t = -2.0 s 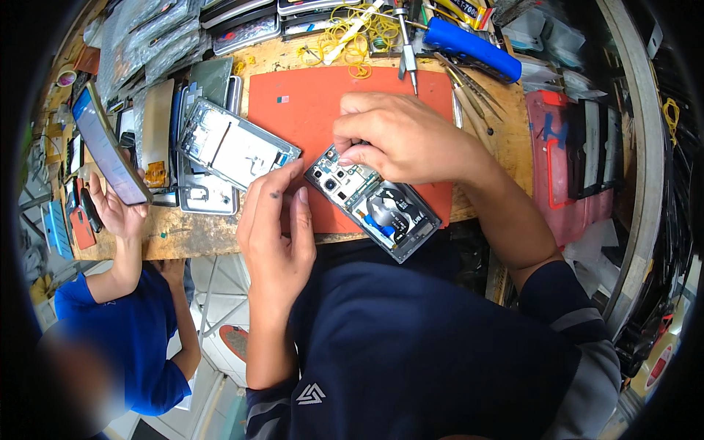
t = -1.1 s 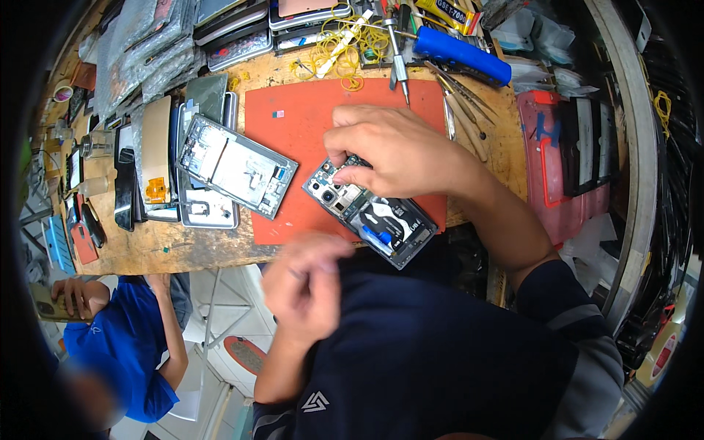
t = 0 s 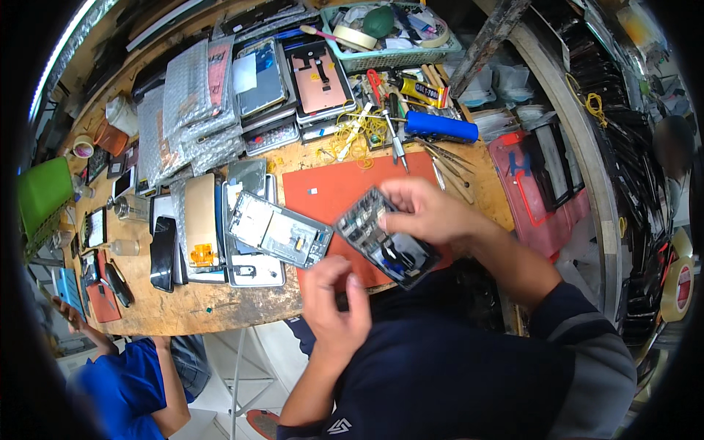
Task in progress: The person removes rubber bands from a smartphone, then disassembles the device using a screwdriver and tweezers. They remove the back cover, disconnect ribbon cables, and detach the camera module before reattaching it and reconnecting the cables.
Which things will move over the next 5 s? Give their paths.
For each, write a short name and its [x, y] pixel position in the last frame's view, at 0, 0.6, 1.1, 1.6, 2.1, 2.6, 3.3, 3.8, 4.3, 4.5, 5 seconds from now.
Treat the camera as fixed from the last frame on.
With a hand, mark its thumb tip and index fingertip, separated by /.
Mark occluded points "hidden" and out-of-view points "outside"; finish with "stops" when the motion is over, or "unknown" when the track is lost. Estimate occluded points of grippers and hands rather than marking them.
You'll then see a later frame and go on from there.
opened smartphone with exposed circuit board: [386, 238] [372, 152] [365, 153] [365, 159] [359, 155] [356, 158] [357, 156] [359, 154] [359, 157] stops
left hand: [352, 274]/[340, 255] [371, 174]/[347, 134] [364, 172]/[340, 141] [362, 169]/[336, 139] [352, 161]/[329, 133] [353, 162]/[332, 136] [355, 162]/[334, 134] [350, 161]/[332, 134] [350, 165]/[336, 141] stops
right hand: [376, 224]/[366, 212] [372, 131]/[374, 111] [371, 138]/[375, 117] [363, 159]/[354, 122] [366, 166]/[354, 121] [365, 169]/[352, 122] [367, 166]/[359, 124] [369, 162]/[369, 130] [367, 165]/[355, 126] stops

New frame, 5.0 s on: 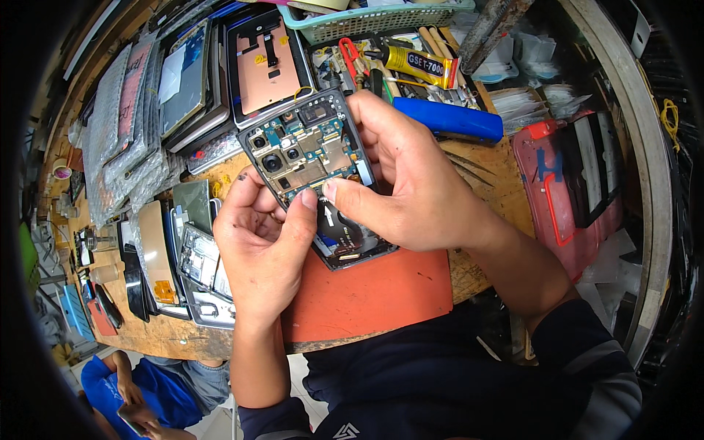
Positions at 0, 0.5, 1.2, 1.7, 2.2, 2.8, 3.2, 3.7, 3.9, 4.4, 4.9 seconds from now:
opened smartphone with exposed circuit board: [320, 184] [319, 185] [320, 184] [317, 183] [316, 185] [319, 213] [357, 284] stops
flat metal scalpel: hidden hidden hidden hidden hidden hidden hidden hidden [426, 210] [416, 204] [416, 323]
silver precision screwdriver: hidden hidden hidden hidden hidden [389, 171] [389, 171] [402, 133] [450, 160] stops
left hand: [307, 195]/[289, 156] [307, 193]/[291, 158] [310, 195]/[290, 152] [311, 195]/[291, 150] [310, 196]/[309, 174] [315, 221]/[300, 184] [361, 301]/[283, 244] [360, 321]/[355, 297] [363, 325]/[364, 302] [375, 349]/[390, 313] [363, 348]/[366, 322]
right hand: [332, 191]/[313, 133] [330, 193]/[310, 134] [330, 190]/[313, 135] [329, 193]/[313, 138] [329, 197]/[314, 146] [358, 129]/[361, 73] [456, 174]/[456, 169] [417, 189]/[402, 175] [478, 245]/[472, 232] [442, 224]/[446, 214] [378, 312]/[374, 302]

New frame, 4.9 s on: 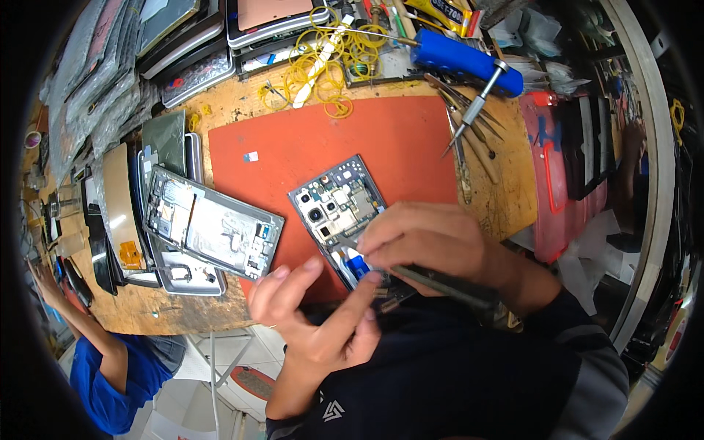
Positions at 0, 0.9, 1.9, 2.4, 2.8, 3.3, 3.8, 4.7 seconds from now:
flat metal scalpel: [429, 280] [426, 277] [422, 284] [418, 293] [416, 293] [414, 294] [408, 296] [406, 300]
left hand: [361, 311]/[365, 281] [354, 305]/[351, 277] [357, 294]/[346, 259] [356, 291]/[345, 258] [350, 290]/[344, 255] [357, 289]/[345, 257] stops
right hand: [383, 268]/[382, 256] [397, 281]/[391, 259] [394, 282]/[395, 263] [382, 278]/[391, 269] [381, 279]/[390, 269] [381, 278]/[390, 267] [379, 278]/[388, 270] [378, 282]/[383, 273]

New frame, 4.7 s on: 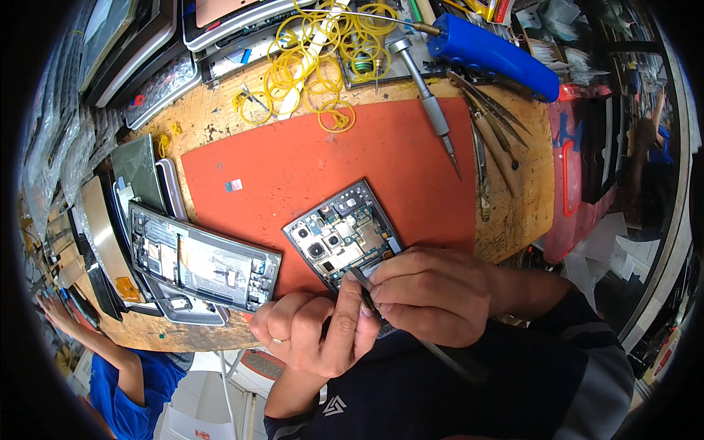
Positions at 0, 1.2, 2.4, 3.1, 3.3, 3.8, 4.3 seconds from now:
flat metal scalpel: [416, 329] [414, 331] [413, 330] [414, 331] [413, 331] [413, 330] [466, 316]
right hand: [386, 308]/[392, 304] [383, 315]/[390, 304] [385, 315]/[395, 302] [384, 311]/[387, 302] [383, 311]/[394, 302] [385, 315]/[391, 303] [414, 307]/[427, 290]

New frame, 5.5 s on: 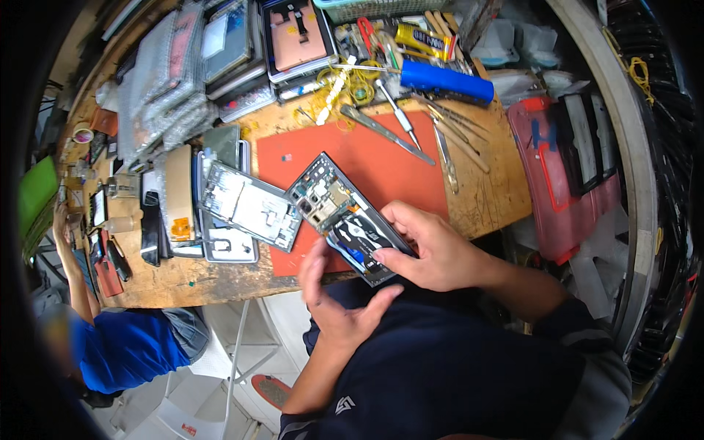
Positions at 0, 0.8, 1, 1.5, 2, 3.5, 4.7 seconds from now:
opened smartphone with exposed circuit board: [350, 219] [299, 92] [297, 89] [304, 90] [306, 88] [327, 113] [341, 104]
left hand: [390, 286]/[311, 257] [268, 98]/[264, 68] [249, 118]/[254, 68] [306, 102]/[268, 61] [311, 104]/[271, 61] [322, 111]/[304, 82] [324, 116]/[304, 73]
right hand: [376, 257]/[376, 231] [319, 141]/[311, 87] [319, 145]/[312, 90] [320, 134]/[310, 87] [320, 124]/[312, 85] [334, 110]/[336, 90] [332, 101]/[333, 80]

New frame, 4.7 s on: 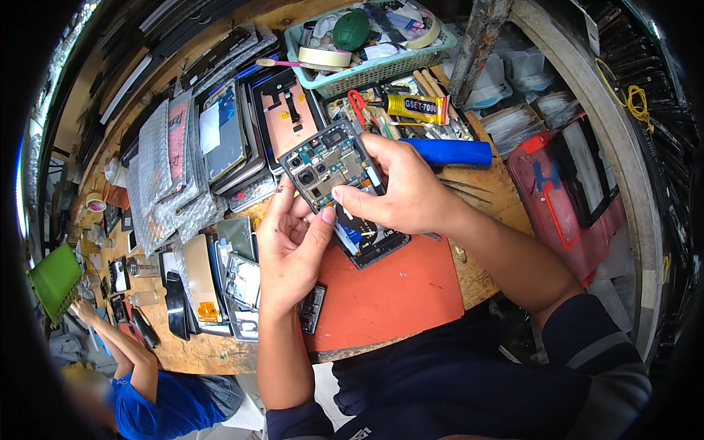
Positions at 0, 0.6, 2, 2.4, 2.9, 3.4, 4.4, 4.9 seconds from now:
opened smartphone with exposed circuit board: [345, 195] [345, 198] [318, 193] [316, 198] [313, 201] [320, 204] [319, 210] [316, 211]
left hand: [331, 210]/[306, 163] [327, 209]/[306, 164] [294, 197]/[278, 166] [296, 199]/[274, 167] [313, 196]/[282, 172] [328, 200]/[297, 175] [324, 202]/[291, 174] [331, 202]/[294, 175]
right hand: [336, 196]/[334, 171] [335, 203]/[339, 173] [353, 214]/[323, 173] [330, 215]/[328, 193] [335, 221]/[343, 205] [339, 205]/[354, 200] [338, 208]/[355, 208] [339, 208]/[354, 213]

